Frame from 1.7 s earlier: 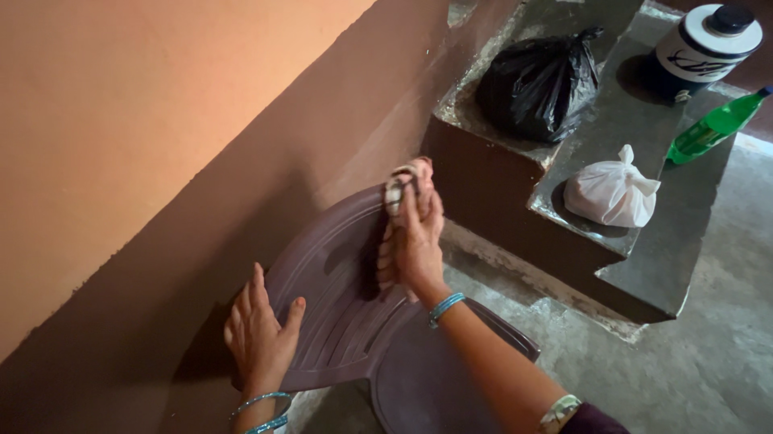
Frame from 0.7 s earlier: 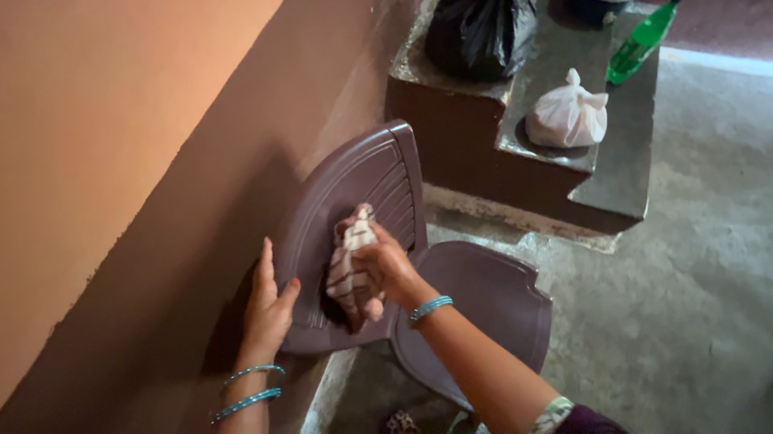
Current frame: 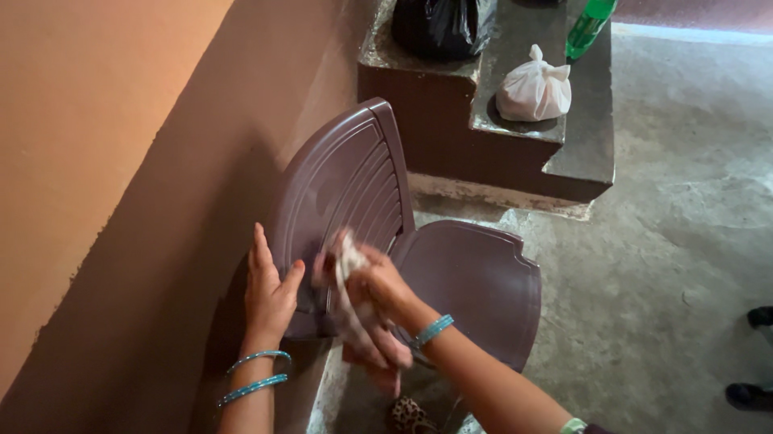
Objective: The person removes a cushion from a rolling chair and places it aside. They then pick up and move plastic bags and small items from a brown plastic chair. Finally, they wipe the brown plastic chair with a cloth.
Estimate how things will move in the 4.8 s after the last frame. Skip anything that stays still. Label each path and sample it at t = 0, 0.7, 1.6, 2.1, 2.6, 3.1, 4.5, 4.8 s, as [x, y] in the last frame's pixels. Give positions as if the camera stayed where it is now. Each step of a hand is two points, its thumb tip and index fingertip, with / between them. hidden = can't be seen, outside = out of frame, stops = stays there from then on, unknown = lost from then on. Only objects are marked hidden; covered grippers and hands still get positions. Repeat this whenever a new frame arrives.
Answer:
pink and white striped cloth: [354, 301] [335, 230] [367, 197] [377, 181] [390, 157] [379, 230] [310, 280] [315, 302]
left hand: [302, 261]/[256, 224] [292, 264]/[232, 234] [322, 257]/[279, 205] [321, 255]/[272, 204] [317, 253]/[282, 196] [313, 251]/[282, 191] [259, 269]/[265, 254] [244, 303]/[287, 285]
right hand: [348, 279]/[337, 249] [337, 245]/[336, 197] [340, 245]/[347, 193] [349, 228]/[357, 169] [360, 200]/[369, 141] [376, 220]/[404, 187] [321, 339]/[305, 300] [331, 353]/[300, 353]

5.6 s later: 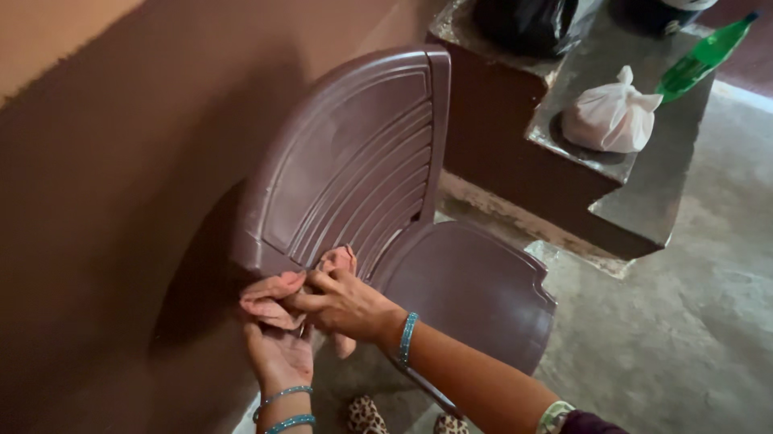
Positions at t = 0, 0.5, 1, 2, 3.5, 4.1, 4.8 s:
pink and white striped cloth: [287, 298] [315, 293] [342, 302] [347, 265] [394, 193] [406, 187] [340, 303]
left hand: [245, 317]/[275, 295] [262, 300]/[292, 291] [284, 312]/[308, 305] [301, 309]/[313, 303] [299, 272]/[324, 266] [302, 267]/[326, 261] [304, 267]/[322, 260]
right hand: [322, 326]/[309, 320] [332, 313]/[318, 305] [358, 334]/[346, 320] [344, 288]/[343, 249] [356, 234]/[382, 184] [365, 231]/[395, 176] [343, 288]/[342, 265]

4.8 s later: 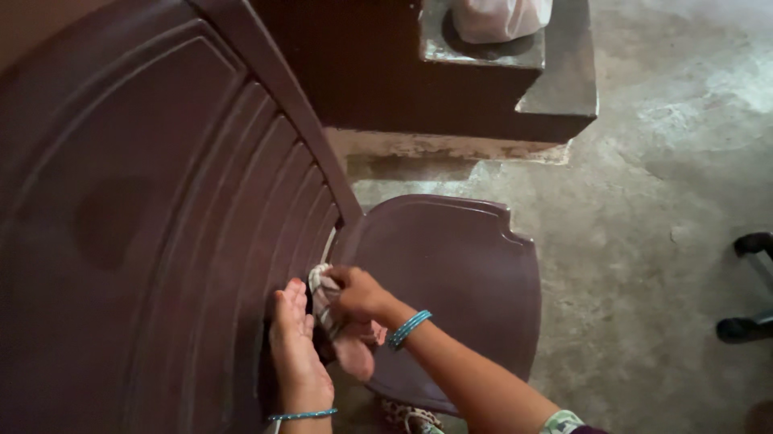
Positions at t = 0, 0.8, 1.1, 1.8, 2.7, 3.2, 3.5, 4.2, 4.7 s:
pink and white striped cloth: [337, 316] [361, 240] [348, 284] [322, 298] [345, 273] [339, 278] [343, 281] [362, 282] [469, 274]
left hand: [276, 297]/[297, 279] [284, 302]/[305, 285] [291, 303]/[309, 290] [284, 327]/[300, 313] [277, 348]/[292, 331] [284, 345]/[298, 329] [288, 345]/[303, 331] [316, 334]/[328, 323] [328, 328]/[339, 320]
right hand: [334, 299]/[325, 274] [342, 268]/[355, 216] [337, 315]/[329, 264] [317, 313]/[303, 282] [323, 310]/[314, 292] [322, 329]/[309, 311] [356, 332]/[329, 318] [364, 330]/[348, 305] [454, 309]/[440, 290]

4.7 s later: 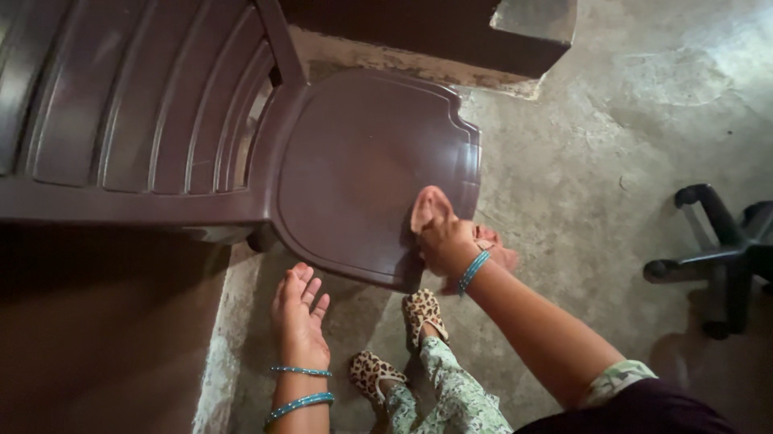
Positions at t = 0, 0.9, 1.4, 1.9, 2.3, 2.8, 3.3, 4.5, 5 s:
pink and white striped cloth: [440, 223] [444, 199] [388, 227] [348, 236] [414, 180] [323, 229] [348, 230] [313, 254] [322, 215]
right hand: [422, 257]/[410, 238] [434, 235]/[427, 200] [395, 271]/[381, 231] [350, 277]/[333, 247] [410, 225]/[404, 190] [336, 287]/[317, 237] [347, 263]/[347, 207] [335, 297]/[304, 271] [324, 250]/[299, 217]

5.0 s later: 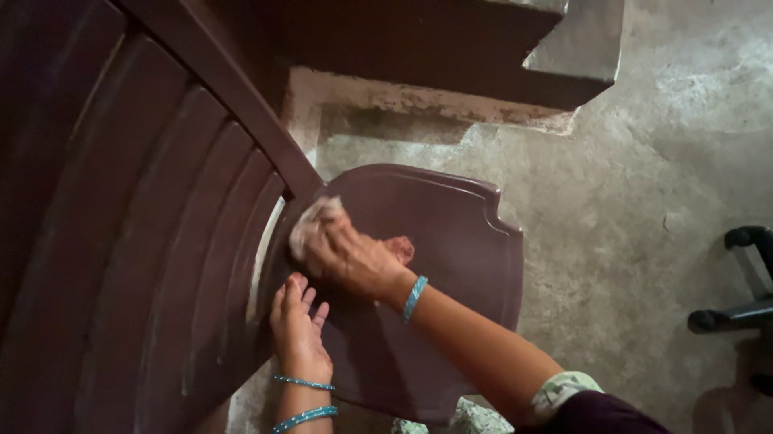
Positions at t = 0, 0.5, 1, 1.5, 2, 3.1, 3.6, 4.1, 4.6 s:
pink and white striped cloth: [326, 229] [361, 189] [375, 197] [349, 200] [416, 208] [434, 224] [413, 255] [383, 276] [362, 279]
left hand: [290, 281]/[297, 274] [289, 279]/[298, 272] [291, 276]/[298, 268] [298, 273]/[308, 266] [296, 274]/[308, 267] [314, 274]/[322, 268] [317, 280]/[325, 276] [296, 287]/[297, 284] [291, 291]/[289, 287]
right hand: [330, 265]/[303, 232] [372, 250]/[351, 175] [384, 239]/[360, 183] [367, 251]/[333, 197] [411, 243]/[407, 192] [426, 254]/[435, 201] [415, 315]/[407, 244] [396, 300]/[388, 268] [396, 312]/[351, 282]

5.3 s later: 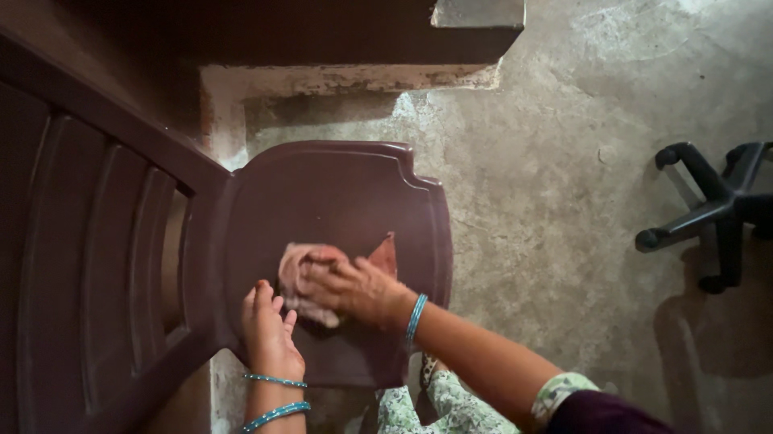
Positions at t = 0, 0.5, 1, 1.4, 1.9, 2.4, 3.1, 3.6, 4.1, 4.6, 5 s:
pink and white striped cloth: [315, 280] [333, 229] [315, 189] [388, 173] [407, 234] [411, 263] [376, 305] [169, 321] outside outside outside
left hand: [262, 284]/[263, 282] [260, 282]/[262, 280] [257, 280]/[259, 279] [255, 276]/[255, 275] [262, 269]/[262, 262] [253, 280]/[256, 269] [154, 346]/[157, 311] outside outside outside outside
right hand: [344, 310]/[298, 291] [337, 267]/[312, 247] [346, 233]/[313, 208] [390, 211]/[377, 172] [406, 262]/[392, 227] [404, 286]/[397, 261] [373, 301]/[361, 273] [180, 336]/[140, 249] outside outside outside

